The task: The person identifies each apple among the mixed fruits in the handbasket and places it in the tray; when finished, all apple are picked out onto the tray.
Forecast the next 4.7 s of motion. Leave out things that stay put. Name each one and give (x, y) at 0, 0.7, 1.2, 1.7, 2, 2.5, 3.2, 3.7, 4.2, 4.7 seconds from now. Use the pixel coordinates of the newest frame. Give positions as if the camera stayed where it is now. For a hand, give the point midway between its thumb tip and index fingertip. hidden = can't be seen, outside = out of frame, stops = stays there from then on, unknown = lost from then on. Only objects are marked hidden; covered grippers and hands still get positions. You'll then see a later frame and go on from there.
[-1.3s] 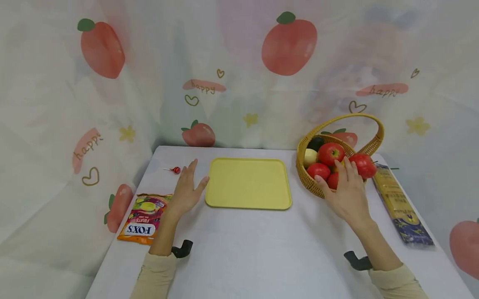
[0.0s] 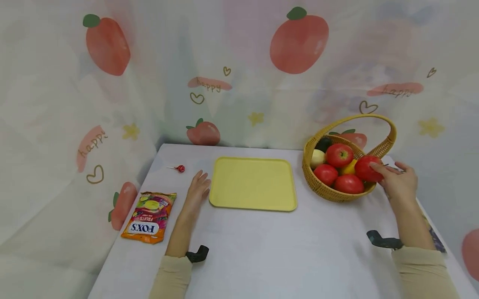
red apple: (369, 169) (369, 168) (370, 169) (371, 168) (372, 166) (367, 162) (353, 160) (340, 157) (325, 154) (306, 151)
left hand: (215, 175) (218, 187) stops
right hand: (393, 161) (394, 163) (396, 164) (398, 162) (399, 159) (394, 155) (378, 152) (366, 148) (348, 145) (329, 142)

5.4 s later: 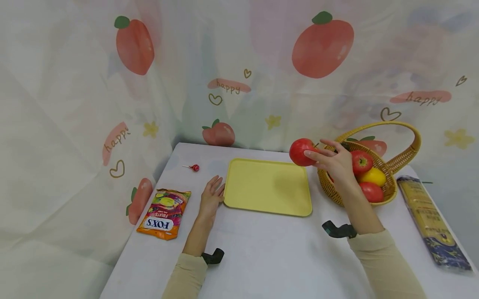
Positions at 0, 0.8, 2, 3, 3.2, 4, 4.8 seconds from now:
red apple: (303, 152) (282, 152) (252, 157) (242, 161) stops
right hand: (323, 144) (299, 144) (268, 150) (253, 154) (253, 154) (258, 157) (289, 149)

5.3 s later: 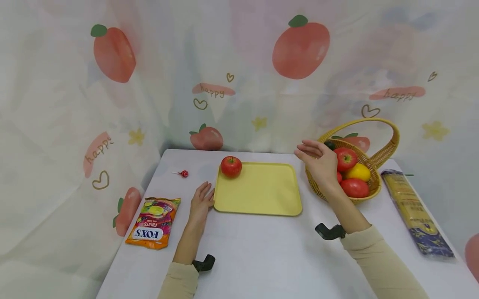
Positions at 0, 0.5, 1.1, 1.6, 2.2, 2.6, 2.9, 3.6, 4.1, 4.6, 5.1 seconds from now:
red apple: (345, 159) (345, 159) (345, 159) (345, 159) (343, 160) (346, 159) (347, 158) (346, 157) (339, 158) (323, 158) (306, 155)
right hand: (306, 145) (341, 143) (367, 150) (364, 150) (360, 150) (361, 150) (363, 149) (364, 149) (358, 149) (342, 149) (324, 148)

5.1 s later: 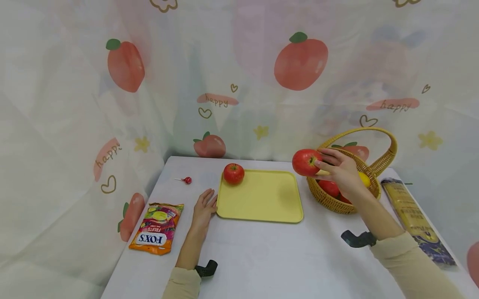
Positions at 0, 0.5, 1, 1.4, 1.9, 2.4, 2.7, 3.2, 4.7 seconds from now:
red apple: (307, 162) (290, 163) (275, 167) (270, 168) (263, 170) (261, 173) (259, 176) stops
right hand: (324, 155) (306, 156) (291, 160) (284, 160) (277, 163) (274, 165) (273, 167) (271, 169) (298, 156)

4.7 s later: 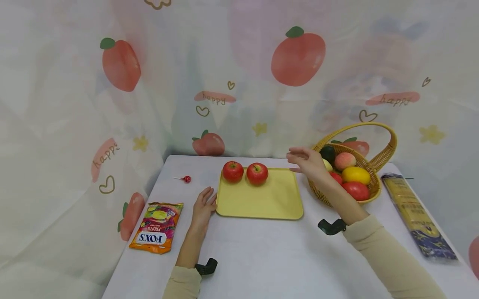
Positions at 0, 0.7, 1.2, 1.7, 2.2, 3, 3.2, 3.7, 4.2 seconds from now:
right hand: (297, 153) (321, 151) (341, 153) (357, 157) (363, 168) (361, 175) (356, 177) (353, 181) (356, 178)

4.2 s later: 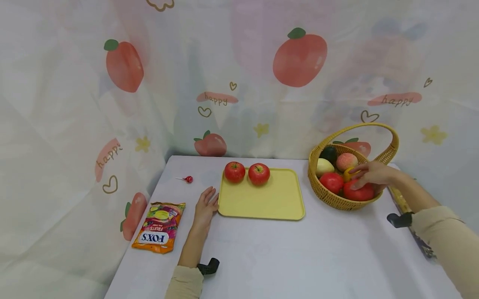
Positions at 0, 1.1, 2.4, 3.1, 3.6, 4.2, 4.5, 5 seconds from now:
red apple: (358, 190) (358, 178) (332, 168) (309, 167) (295, 168) (282, 170) (275, 171) (266, 173)
right hand: (358, 179) (364, 166) (341, 160) (319, 159) (305, 161) (292, 163) (285, 165) (276, 168)

